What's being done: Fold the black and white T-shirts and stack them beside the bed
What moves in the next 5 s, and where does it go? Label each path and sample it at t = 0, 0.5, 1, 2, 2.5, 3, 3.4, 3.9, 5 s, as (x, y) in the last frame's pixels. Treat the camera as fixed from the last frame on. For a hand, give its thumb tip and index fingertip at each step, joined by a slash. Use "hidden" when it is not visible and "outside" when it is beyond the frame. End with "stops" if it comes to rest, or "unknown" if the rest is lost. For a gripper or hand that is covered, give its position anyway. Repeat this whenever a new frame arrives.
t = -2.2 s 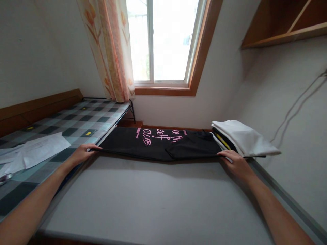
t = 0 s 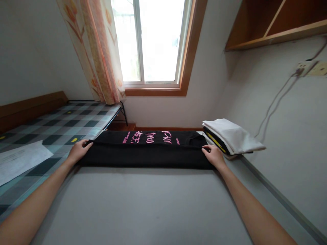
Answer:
black T-shirt with pink lettering: (149, 149) (149, 149) (149, 149) (150, 149) (150, 149) (150, 149) (150, 149) (150, 149) (149, 164)
left hand: (93, 143)/(90, 142) (92, 144)/(90, 143) (94, 142)/(90, 141) (132, 153)/(132, 143) (116, 147)/(113, 141) (108, 146)/(102, 139) (93, 147)/(88, 148) (92, 147)/(86, 149) (78, 162)/(73, 163)
right hand: (202, 149)/(202, 148) (202, 148)/(202, 149) (201, 147)/(201, 149) (183, 155)/(182, 146) (192, 150)/(192, 144) unknown

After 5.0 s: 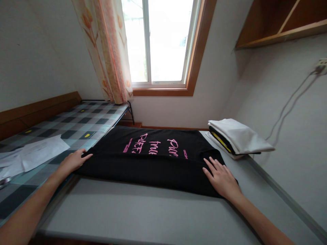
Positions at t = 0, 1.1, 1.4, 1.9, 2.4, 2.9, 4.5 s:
black T-shirt with pink lettering: (155, 160) (155, 159) (154, 159) (154, 159) (154, 161) (152, 170) hidden
left hand: (92, 154)/(88, 155) (131, 139)/(131, 134) (130, 139)/(129, 134) (129, 141)/(128, 135) (127, 143)/(127, 137) (124, 150)/(123, 143) (149, 141)/(149, 135)
right hand: (204, 170)/(204, 160) (185, 141)/(186, 139) (184, 142)/(186, 138) (184, 145)/(187, 139) unknown

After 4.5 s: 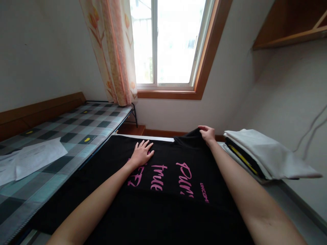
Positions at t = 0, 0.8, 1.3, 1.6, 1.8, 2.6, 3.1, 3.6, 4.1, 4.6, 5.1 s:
left hand: (154, 151)/(153, 144) (156, 148)/(156, 146) (176, 145)/(174, 141) (176, 146)/(175, 142) (175, 147)/(174, 142) (174, 148)/(176, 144) (174, 147)/(177, 145) (191, 159)/(193, 153) (192, 160)/(193, 154) (188, 156)/(187, 148) (175, 146)/(176, 144)

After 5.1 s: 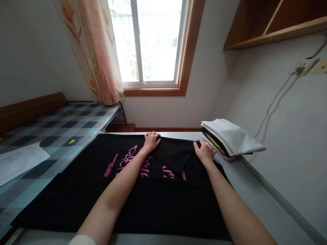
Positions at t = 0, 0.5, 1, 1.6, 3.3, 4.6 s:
black T-shirt with pink lettering: (144, 178) (144, 178) (144, 178) (143, 179) (147, 172) (145, 173)
left hand: (160, 139)/(161, 137) (159, 136)/(162, 135) (154, 137)/(155, 137) (115, 139)/(116, 136) (81, 157)/(85, 155) (166, 169)/(167, 163)
right hand: (195, 143)/(197, 140) (197, 143)/(196, 140) (197, 144)/(196, 142) (195, 145)/(193, 141) (210, 162)/(207, 161) (213, 165)/(210, 161)

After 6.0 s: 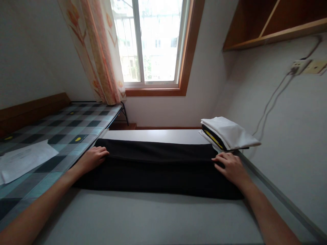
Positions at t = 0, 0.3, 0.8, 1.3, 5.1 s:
black T-shirt with pink lettering: (152, 167) (152, 166) (152, 166) (152, 166) (148, 153)
left hand: (103, 158)/(108, 157) (94, 159)/(96, 159) (136, 149)/(136, 147) (143, 152)/(143, 143) (118, 135)/(114, 134)
right hand: (215, 163)/(213, 161) (214, 163)/(214, 161) (173, 149)/(172, 144) (175, 155)/(177, 145) (186, 145)/(187, 141)

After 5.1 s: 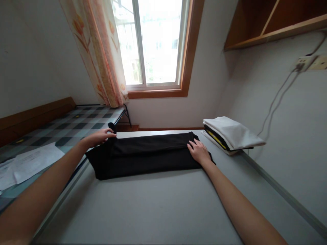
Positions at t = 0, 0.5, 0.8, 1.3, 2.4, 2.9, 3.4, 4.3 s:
black T-shirt with pink lettering: (151, 154) (156, 153) (157, 154) stops
left hand: (121, 136)/(118, 135) (140, 147)/(138, 144) (141, 145)/(139, 142) (147, 144)/(144, 142) (134, 167)/(142, 169) (147, 152)/(149, 149) (149, 151)/(150, 144) (150, 151)/(152, 148)
right hand: (188, 145)/(189, 142) (188, 145)/(189, 142) (188, 145)/(189, 142) (188, 145)/(189, 142) (188, 145)/(189, 142) (188, 145)/(189, 141) (179, 150)/(177, 145) (185, 146)/(181, 146)

